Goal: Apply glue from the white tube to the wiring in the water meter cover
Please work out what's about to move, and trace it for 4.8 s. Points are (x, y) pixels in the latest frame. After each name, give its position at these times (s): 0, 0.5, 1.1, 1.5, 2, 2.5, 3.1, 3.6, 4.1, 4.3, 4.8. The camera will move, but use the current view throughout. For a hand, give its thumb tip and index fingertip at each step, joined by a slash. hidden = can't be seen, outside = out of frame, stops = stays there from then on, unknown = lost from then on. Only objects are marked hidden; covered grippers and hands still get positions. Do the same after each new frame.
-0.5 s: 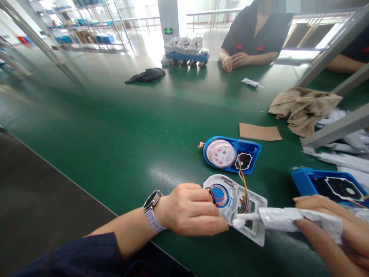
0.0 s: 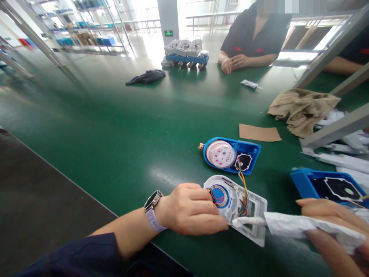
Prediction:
white glue tube: hidden (295, 217) (278, 202) (272, 202) (306, 198) (356, 201) (366, 205) outside outside hidden outside
blue water meter body: (230, 155) (230, 155) (230, 155) (230, 155) (230, 155) (234, 162) (204, 138) (220, 84) (237, 68) stops
white meter cover with wiring: (236, 208) (237, 208) (235, 210) (235, 210) (235, 210) (235, 210) (232, 165) (238, 97) (243, 78) stops
blue water meter body: (334, 194) (334, 194) (334, 194) (334, 194) (334, 194) (334, 194) (334, 194) (334, 194) (334, 194) (334, 194) (329, 207)
left hand: (224, 227)/(225, 223) (228, 211)/(224, 209) (218, 178)/(213, 183) (216, 173)/(208, 178) (216, 182)/(212, 187) (243, 147)/(236, 146) (193, 127)/(198, 136) (212, 84)/(213, 89) (219, 89)/(216, 91) (223, 117)/(223, 114) (346, 202)/(300, 174)

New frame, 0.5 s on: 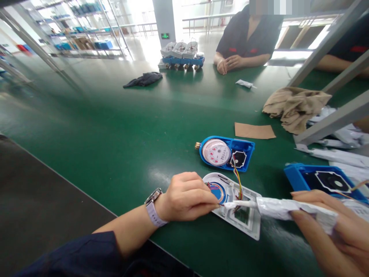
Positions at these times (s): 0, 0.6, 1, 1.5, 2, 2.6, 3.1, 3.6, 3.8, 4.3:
white glue tube: (284, 209) (269, 195) (263, 196) (295, 190) (339, 191) (348, 194) outside outside hidden outside
blue water meter body: (225, 153) (225, 153) (225, 153) (225, 153) (229, 159) (199, 138) (215, 85) (229, 69) stops
white meter cover with wiring: (232, 203) (231, 206) (231, 206) (231, 206) (231, 206) (228, 162) (232, 97) (237, 79) stops
blue water meter body: (329, 189) (329, 189) (329, 189) (329, 189) (329, 189) (329, 189) (329, 189) (329, 189) (329, 189) (322, 200)
left hand: (221, 205)/(217, 203) (213, 175)/(209, 180) (211, 170)/(204, 176) (211, 179)/(208, 184) (237, 144)/(231, 144) (190, 127)/(195, 136) (207, 85)/(208, 89) (214, 90)/(212, 92) (218, 116)/(218, 113) (334, 194)/(293, 169)
right hand: (289, 210)/(287, 213) (274, 197)/(277, 206) (270, 200)/(275, 207) (304, 192)/(297, 196) outside/(332, 187) outside/(342, 189) unknown

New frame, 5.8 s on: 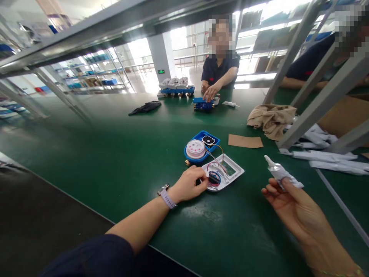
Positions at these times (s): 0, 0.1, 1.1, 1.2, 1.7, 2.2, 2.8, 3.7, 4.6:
white glue tube: (280, 173) (278, 174) (259, 186) (255, 187) (243, 194) (240, 194) (241, 193) (243, 192) (243, 189)
blue water meter body: (201, 147) (203, 148) (215, 158) stops
white meter cover with wiring: (222, 172) (224, 176) (227, 198) stops
left hand: (207, 181)/(205, 186) (206, 184)/(203, 188) (208, 181)/(205, 179) (209, 181)/(205, 180) (213, 183)/(208, 184) (214, 186)/(209, 186) (215, 186)/(209, 187) (211, 180)/(210, 191) (211, 179)/(209, 191)
right hand: (279, 177)/(278, 177) (277, 177)/(277, 177) (257, 190)/(254, 191) (250, 191)/(248, 188) (246, 199)/(240, 191) (243, 199)/(238, 195) (244, 198)/(241, 194) (244, 195)/(241, 192) (244, 193)/(243, 195)

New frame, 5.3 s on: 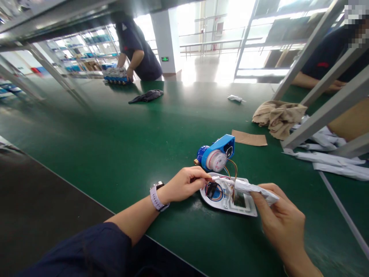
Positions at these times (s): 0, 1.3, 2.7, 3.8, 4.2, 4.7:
white glue tube: (251, 189) (244, 191) (245, 188) (239, 181) (246, 185) (246, 188)
left hand: (208, 181)/(214, 183) (209, 174)/(205, 181) (210, 175)/(204, 181) (204, 176)/(202, 179) (207, 180)/(204, 181) (209, 181)/(205, 183)
right hand: (252, 191)/(250, 197) (244, 193)/(242, 191) (247, 190)/(246, 190) (241, 183)/(243, 190) (247, 186)/(249, 194) (247, 190)/(250, 197)

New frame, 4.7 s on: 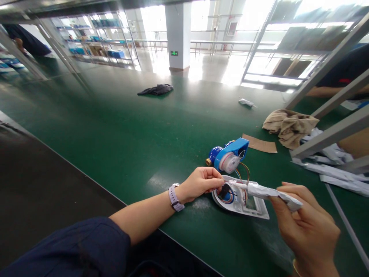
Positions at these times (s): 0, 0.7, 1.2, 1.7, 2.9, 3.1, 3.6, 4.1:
white glue tube: (266, 192) (268, 191) (268, 189) (266, 189) (269, 189) (271, 188) (272, 186) (268, 187)
right hand: (267, 194)/(270, 202) (272, 191)/(271, 198) (273, 188)/(269, 196) (271, 189)/(268, 195) (273, 187)/(270, 196) (274, 186)/(271, 196) (272, 185)/(268, 192) (273, 186)/(270, 196)

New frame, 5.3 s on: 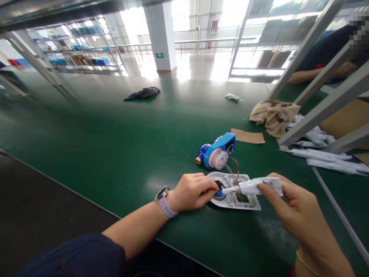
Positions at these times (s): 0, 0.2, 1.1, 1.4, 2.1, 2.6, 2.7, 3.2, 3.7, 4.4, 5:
white glue tube: (255, 186) (255, 187) (262, 187) (261, 186) (259, 184) (259, 181) (260, 180) (260, 181) (246, 184) (260, 184) (268, 184)
left hand: (217, 191)/(217, 194) (216, 190)/(217, 193) (217, 191)/(216, 193) (217, 190)/(217, 191) (216, 183)/(213, 183) (218, 177)/(215, 179) (217, 176)/(216, 176) (218, 175)/(207, 169) (206, 167)/(201, 168) (217, 164)/(217, 164) (220, 162)/(222, 163)
right hand: (259, 183)/(258, 195) (260, 184)/(259, 195) (264, 185)/(262, 191) (262, 184)/(260, 191) (261, 182)/(258, 190) (261, 180)/(259, 188) (263, 179)/(260, 187) (262, 184)/(261, 189) (245, 186)/(247, 187) (260, 185)/(264, 193) (265, 185)/(272, 195)

